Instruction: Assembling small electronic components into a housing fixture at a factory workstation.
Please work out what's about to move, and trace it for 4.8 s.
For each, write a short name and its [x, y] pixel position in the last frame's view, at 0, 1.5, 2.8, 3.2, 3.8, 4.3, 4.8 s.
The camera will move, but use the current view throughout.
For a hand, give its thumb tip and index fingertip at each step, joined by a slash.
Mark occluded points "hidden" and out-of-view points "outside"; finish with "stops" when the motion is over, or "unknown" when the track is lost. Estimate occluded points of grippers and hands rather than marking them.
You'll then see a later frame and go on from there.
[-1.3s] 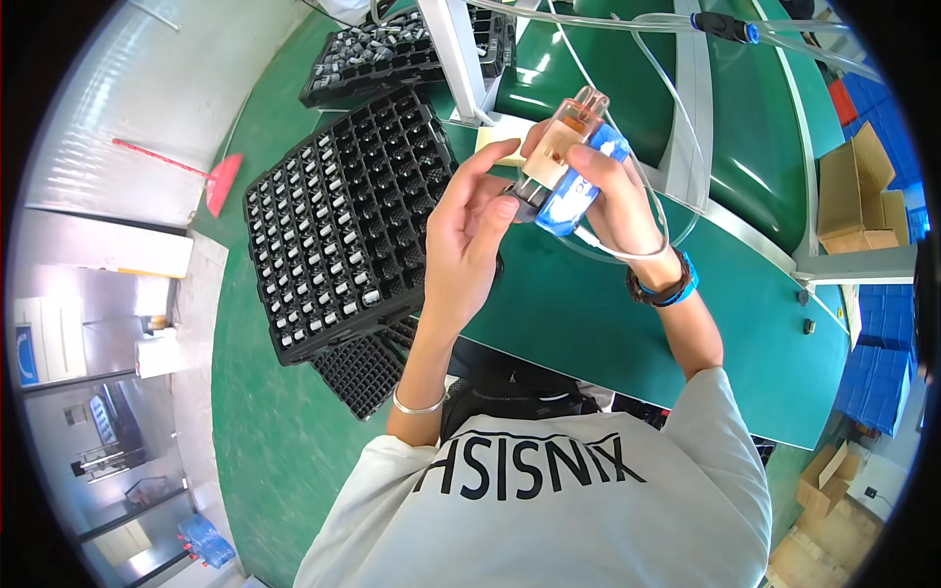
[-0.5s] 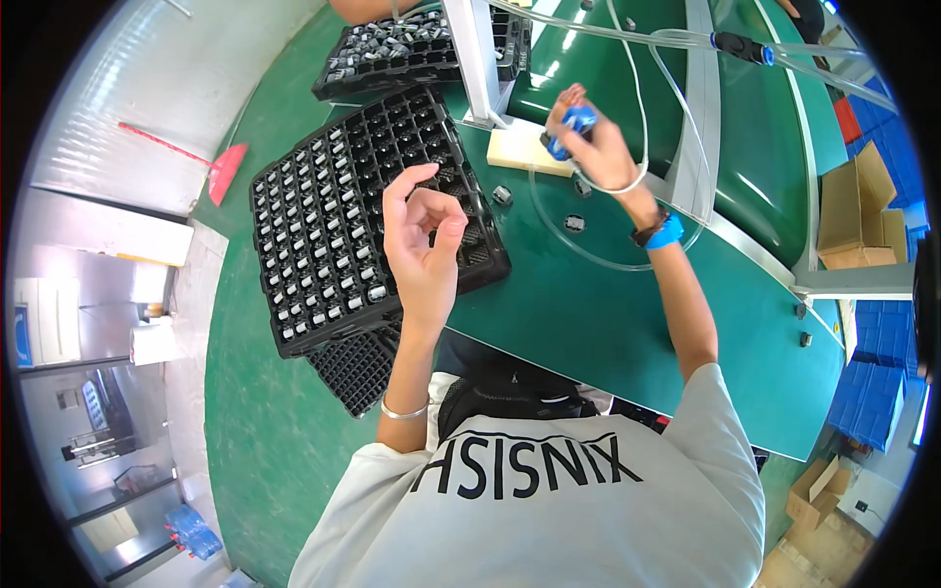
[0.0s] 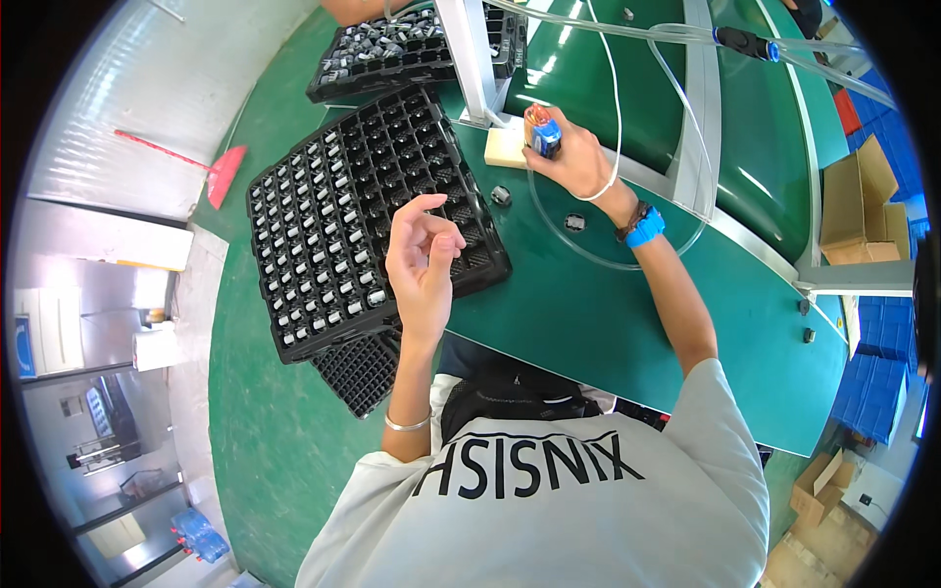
blue and amber handheld tester: [544, 134] [633, 122] [595, 161] [605, 169] [617, 159] [601, 183] [578, 126]
small gray pronged component: [575, 223] [581, 219] [559, 214] [569, 222] [555, 230] [566, 230] hidden
left hand: [452, 227]/[441, 198] [575, 230]/[576, 208] [550, 206]/[539, 162] [586, 241]/[539, 166] [557, 250]/[535, 197] [589, 254]/[544, 195] [485, 214]/[443, 171]
right hand: [531, 150]/[538, 117] [627, 118]/[594, 104] [593, 151]/[556, 144] [613, 141]/[567, 158] [629, 138]/[574, 127] [607, 161]/[555, 147] [567, 133]/[565, 111]

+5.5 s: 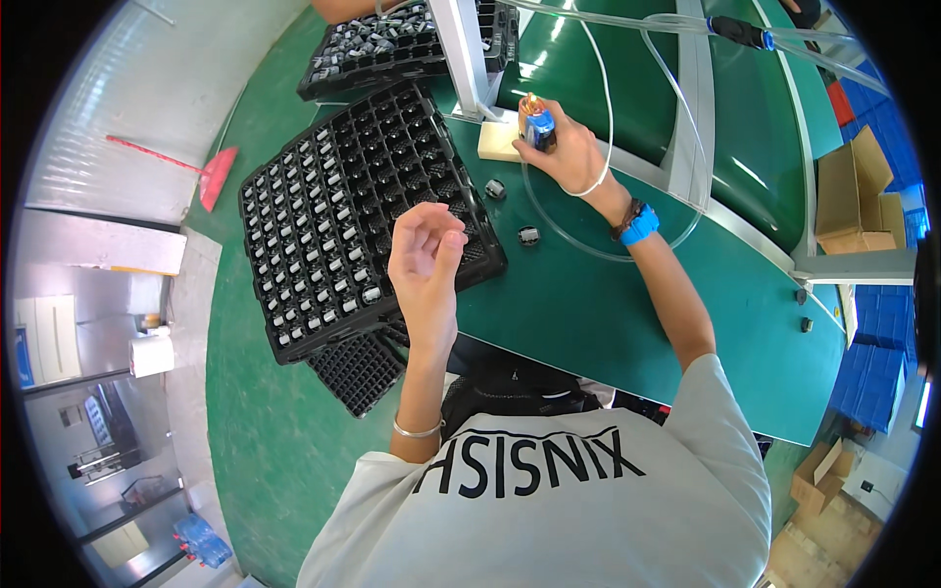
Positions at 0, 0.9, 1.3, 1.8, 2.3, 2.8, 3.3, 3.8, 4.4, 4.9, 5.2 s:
blue and amber handheld tester: [538, 125] [537, 123] [533, 119] [533, 124] [568, 102] [627, 57] [572, 122] [553, 190] [555, 196] [560, 197] [574, 190]
small gray pronged component: hidden hidden hidden hidden hidden [552, 185] [479, 213] [513, 251] [523, 247] [521, 250] [497, 252]
left hand: [460, 233]/[444, 208] [582, 218]/[586, 180] [591, 199]/[590, 172] [592, 198]/[593, 178] [589, 184]/[588, 166] [554, 198]/[557, 167] [453, 226]/[474, 187] [506, 263]/[493, 227] [528, 268]/[502, 219] [529, 271]/[504, 226] [492, 275]/[479, 223]
right hand: [523, 141]/[538, 106] [513, 146]/[535, 110] [516, 145]/[531, 102] [518, 146]/[532, 114] [552, 106]/[557, 95] [610, 54]/[624, 43] [567, 102]/[546, 103] [551, 173]/[504, 182] [563, 170]/[511, 196] [567, 162]/[516, 194] [582, 147]/[531, 174]

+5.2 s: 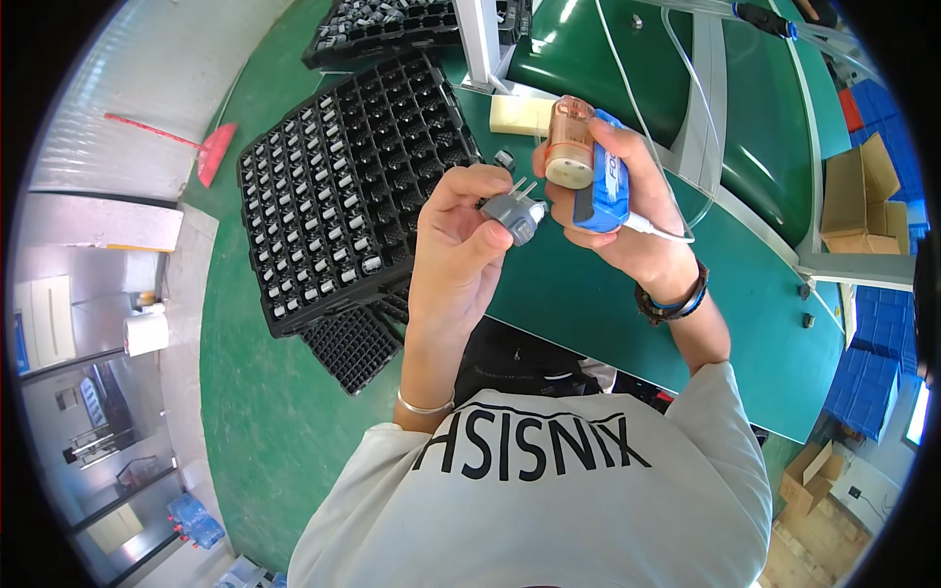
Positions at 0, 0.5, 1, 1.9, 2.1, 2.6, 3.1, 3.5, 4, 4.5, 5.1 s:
blue and amber handheld tester: [588, 162] [583, 171] [586, 153] [550, 101] [549, 100] [600, 58] [642, 33] [616, 173] [608, 175] stops
small gray pronged component: [513, 215] [547, 227] [545, 204] hidden hidden hidden hidden [633, 32] stops
left hand: [507, 239]/[493, 186] [560, 255]/[540, 204] [572, 246]/[507, 161] [489, 220]/[473, 196] [511, 222]/[495, 195] [529, 272]/[522, 244] [465, 280]/[455, 258] [465, 285]/[460, 267] [457, 290]/[459, 281] [479, 289]/[483, 281] [476, 300]/[478, 291]
right hand: [603, 115]/[548, 140] [587, 147]/[533, 163] [600, 125]/[551, 121] [531, 118]/[549, 86] [529, 120]/[550, 87] [590, 58]/[599, 51] [625, 39]/[637, 29] [615, 195]/[610, 169] [655, 119]/[639, 124] [803, 271]/[812, 271] [809, 304]/[817, 297]

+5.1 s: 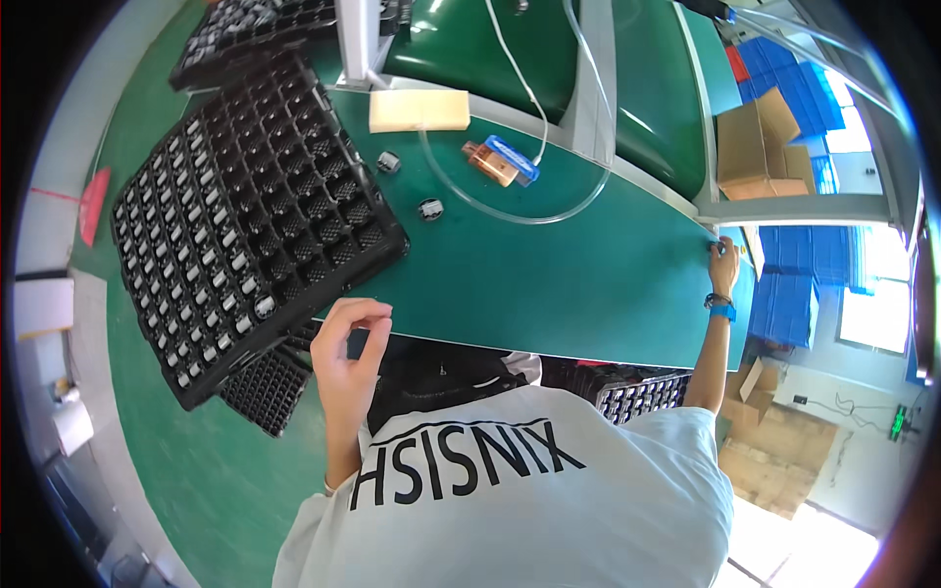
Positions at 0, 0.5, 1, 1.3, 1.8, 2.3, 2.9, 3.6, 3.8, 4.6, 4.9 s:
small gray pronged component: [431, 209] [431, 209] [431, 209] [431, 209] [431, 209] [431, 209] [431, 209] [636, 444] [642, 476] hidden hidden
small gray pronged component: [388, 162] [388, 162] [388, 162] [388, 162] [388, 162] [388, 162] [377, 171] [577, 351] [574, 378] [595, 393] [609, 414]
small gray pronged component: [718, 247] [687, 211] [590, 193] [534, 190] [629, 195] [709, 245] [710, 253] stops
left hand: [383, 321]/[383, 312] [376, 321]/[376, 311] [360, 330]/[359, 321] [366, 331]/[363, 321] [360, 330]/[358, 320] [363, 324]/[365, 317] [378, 186]/[384, 157] [589, 363]/[592, 348] [585, 393]/[589, 380] [600, 400]/[615, 388] [609, 430]/[634, 402]
right hand: [713, 247]/[720, 238] [695, 213]/[688, 206] [608, 190]/[586, 183] [542, 196]/[544, 188] [639, 193]/[629, 185] [708, 242]/[711, 244] [499, 229]/[494, 204] [638, 448]/[636, 444] [648, 480]/[645, 474] [672, 428]/[670, 431] [618, 431]/[618, 427]

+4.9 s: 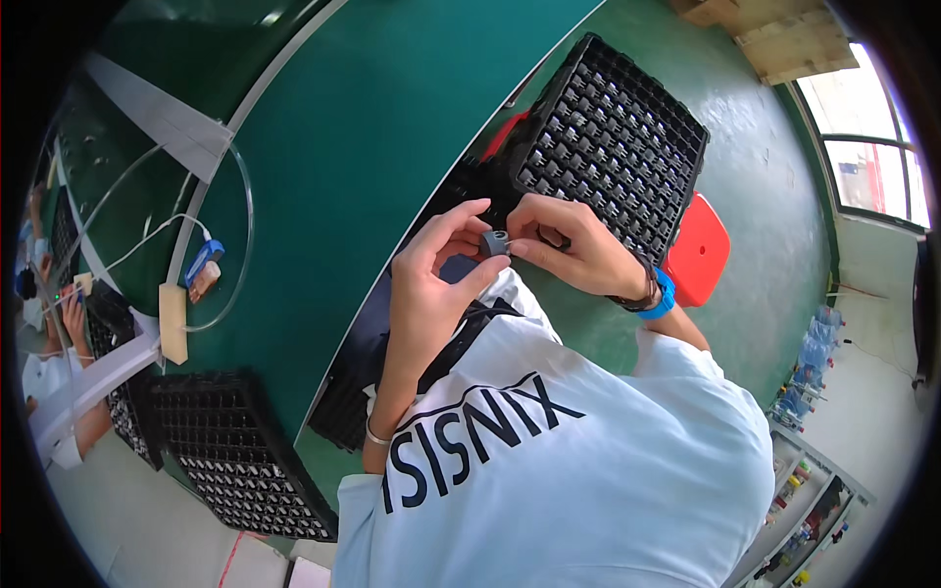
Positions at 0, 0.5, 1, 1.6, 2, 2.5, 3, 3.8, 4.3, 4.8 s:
blue and amber handheld tester: [203, 270] [203, 270] [203, 270] [203, 270] [203, 270] [200, 266] [188, 466] [142, 397] [137, 394] [147, 414]
small gray pronged component: [496, 243] [683, 139] hidden hidden hidden hidden hidden hidden hidden hidden
small gray pronged component: [282, 478] [282, 478] [282, 478] [282, 478] [282, 478] hidden hidden [282, 478] [247, 493] [189, 465]
left hand: [505, 265]/[491, 208] [429, 265]/[411, 225] [413, 272]/[395, 238] outside outside [237, 548]/[227, 549] [207, 465]/[180, 453] [293, 474]/[285, 474] [243, 501]/[238, 485] [203, 454]/[186, 460]
right hand: [520, 249]/[521, 240] [680, 136]/[679, 139] [679, 123]/[691, 129] unknown

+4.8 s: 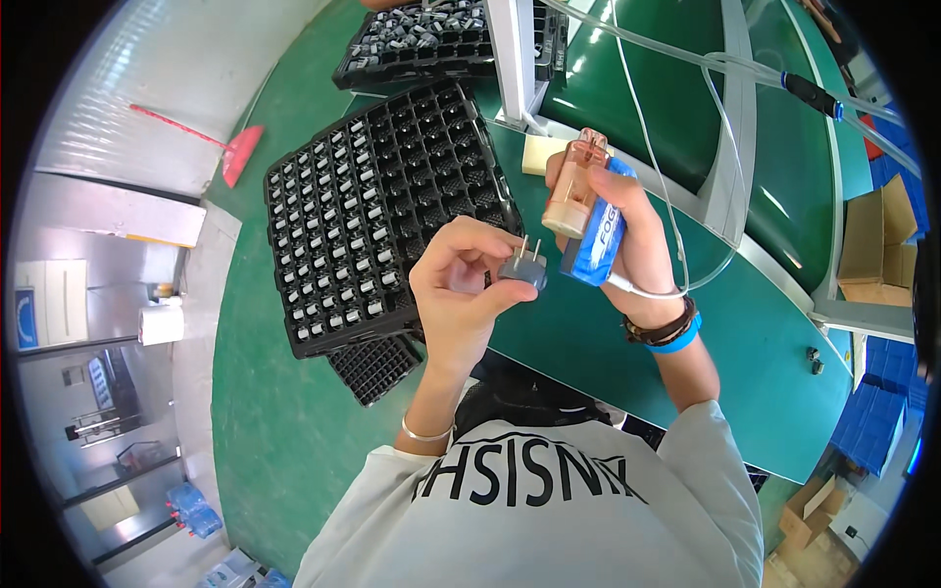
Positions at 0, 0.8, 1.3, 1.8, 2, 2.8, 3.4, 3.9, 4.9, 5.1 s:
blue and amber handheld tester: [591, 206] [567, 238] [633, 133] [590, 143] [586, 145] [657, 80] [611, 117] [586, 139] stops
small gray pronged component: [523, 272] [533, 292] [604, 138] hidden hidden hidden hidden hidden hidden hidden
small gray pronged component: [390, 278] [390, 278] [388, 276] [387, 275] [389, 268] [436, 276] [441, 279] [437, 306] [568, 319] [569, 318]
left hand: [537, 296]/[506, 245] [564, 331]/[511, 283] [427, 280]/[409, 258] [384, 274]/[382, 271] [376, 270]/[375, 270] [404, 281]/[425, 255] [422, 283]/[433, 259] [414, 310]/[433, 282] [564, 319]/[581, 316] [563, 318]/[583, 314]
right hand: [604, 158]/[556, 169] [567, 214]/[527, 206] [634, 114]/[620, 110] [572, 151]/[586, 123] [566, 164]/[590, 124] [640, 72]/[656, 67] [595, 116]/[604, 108] [561, 152]/[581, 126] [567, 164]/[579, 124] [574, 153]/[581, 130]

